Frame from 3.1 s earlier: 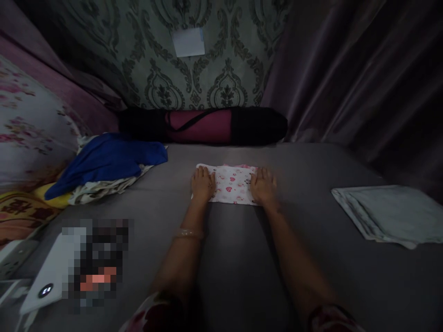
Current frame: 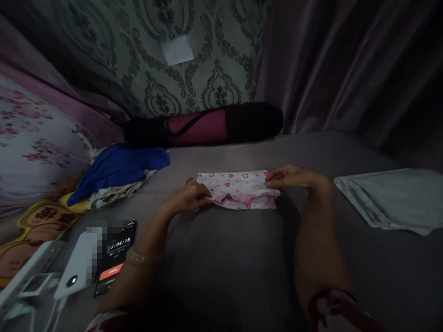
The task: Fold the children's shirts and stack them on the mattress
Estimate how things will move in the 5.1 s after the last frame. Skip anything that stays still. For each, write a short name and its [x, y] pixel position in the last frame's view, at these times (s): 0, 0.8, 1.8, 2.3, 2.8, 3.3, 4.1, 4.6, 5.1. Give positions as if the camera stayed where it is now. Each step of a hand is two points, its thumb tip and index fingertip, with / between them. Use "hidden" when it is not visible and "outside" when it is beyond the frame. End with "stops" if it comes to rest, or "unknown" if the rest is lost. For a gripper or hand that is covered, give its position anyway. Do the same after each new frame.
left hand: [210, 199]/[212, 198] [202, 192]/[198, 195] [227, 182]/[225, 175] [223, 183]/[216, 175] [214, 182]/[206, 177] [210, 181]/[206, 176] [192, 173]/[196, 174] [187, 172]/[194, 177] [201, 174]/[204, 177]
right hand: [266, 185]/[266, 185] [245, 182]/[242, 180] [230, 187]/[230, 176] [236, 184]/[238, 174] [248, 180]/[253, 171] [258, 179]/[259, 172] [219, 190]/[223, 178] [204, 192]/[210, 181] [206, 182]/[209, 173]

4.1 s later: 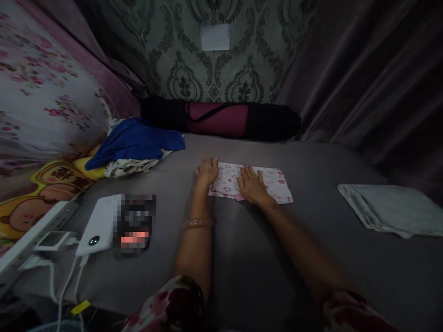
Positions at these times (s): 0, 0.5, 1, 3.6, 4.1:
white and pink patterned child's shirt: [249, 184] [249, 184] [249, 184] [254, 184] [386, 196]
left hand: [216, 159]/[216, 162] [211, 158]/[213, 164] [223, 161]/[223, 165] [237, 170]/[234, 169] [348, 178]/[347, 174]
right hand: [238, 179]/[241, 170] [223, 178]/[227, 170] [227, 170]/[228, 163] [286, 186]/[284, 187] [435, 193]/[432, 195]

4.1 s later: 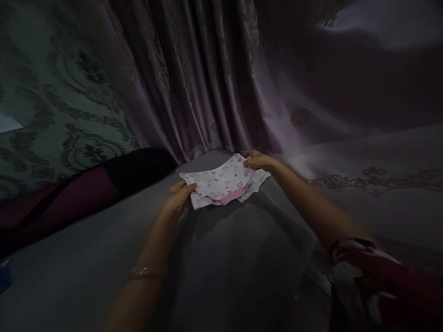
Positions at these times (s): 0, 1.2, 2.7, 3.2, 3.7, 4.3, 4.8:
white and pink patterned child's shirt: [220, 183] [243, 175] hidden hidden hidden [236, 174] [236, 174]
blue Pepsi T-shirt: [4, 277] [4, 277] [4, 277] hidden hidden outside [140, 228]
left hand: [198, 185]/[197, 182] [207, 200]/[204, 197] outside unknown
right hand: [240, 163]/[242, 163] [250, 169]/[244, 163] [160, 250]/[155, 246] [160, 251]/[156, 245] [159, 250]/[155, 246] [106, 257]/[113, 233] [112, 207]/[130, 193]

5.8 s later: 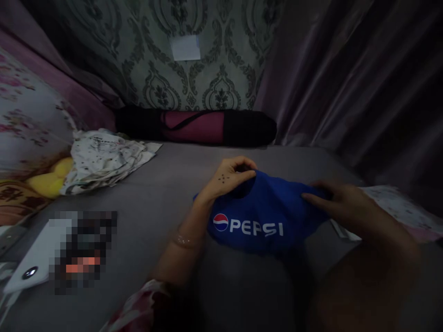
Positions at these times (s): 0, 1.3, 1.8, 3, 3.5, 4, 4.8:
blue Pepsi T-shirt: [263, 214] [262, 213] [264, 211] [230, 155] [229, 147] [240, 156] [247, 140]
left hand: [257, 174]/[256, 171] [243, 191]/[247, 180] [244, 183]/[242, 182] [140, 16]/[147, 31] [141, 15]/[151, 37] [192, 61]/[188, 72] [185, 29]/[192, 42]
right hand: [303, 194]/[305, 192] [293, 168]/[295, 175] [295, 168]/[295, 176] [315, 34]/[302, 36] [304, 49]/[294, 69] [316, 74]/[315, 76] [336, 33]/[319, 50]

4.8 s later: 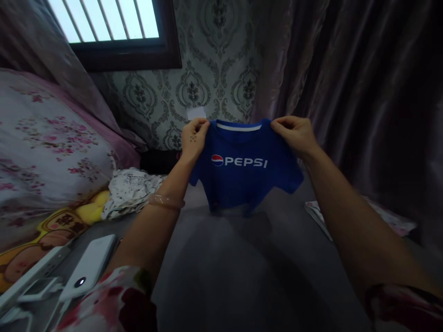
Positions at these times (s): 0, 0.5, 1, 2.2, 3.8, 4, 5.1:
blue Pepsi T-shirt: [242, 167] [240, 169] [243, 241] [231, 250] [236, 237] [235, 237] [235, 241]
left hand: [209, 122]/[210, 124] [196, 127]/[194, 118] [151, 110]/[156, 98] [213, 189]/[213, 191] [248, 193]/[249, 190] stops
right hand: [271, 123]/[268, 126] [284, 125]/[282, 120] [313, 118]/[310, 116] [246, 191]/[247, 193] [254, 187]/[260, 190] [254, 185]/[260, 188] [270, 194]/[273, 196]

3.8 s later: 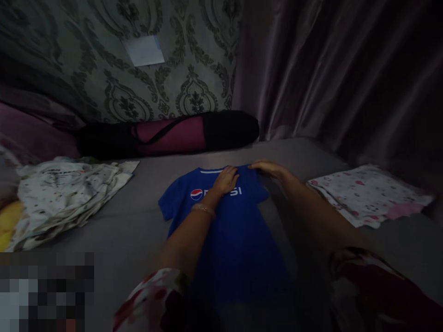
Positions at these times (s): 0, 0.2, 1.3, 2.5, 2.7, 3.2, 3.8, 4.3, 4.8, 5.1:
blue Pepsi T-shirt: [227, 229] [226, 230] [227, 229] [217, 232] [217, 231] [211, 233] [215, 231] stops
left hand: [239, 175]/[239, 170] [241, 176]/[238, 169] [242, 177]/[238, 169] [166, 188]/[164, 192] [171, 190]/[167, 193] [164, 185]/[161, 184] [163, 189]/[159, 185] [156, 181]/[160, 177] [153, 189]/[145, 188] [153, 233]/[152, 234]
right hand: [246, 166]/[254, 169] [246, 164]/[253, 167] [267, 174]/[270, 175] [209, 179]/[209, 174] [192, 181]/[190, 173] [187, 182]/[191, 173] [180, 185]/[188, 174] [180, 185]/[188, 174] [190, 172]/[194, 166] [237, 192]/[233, 193]

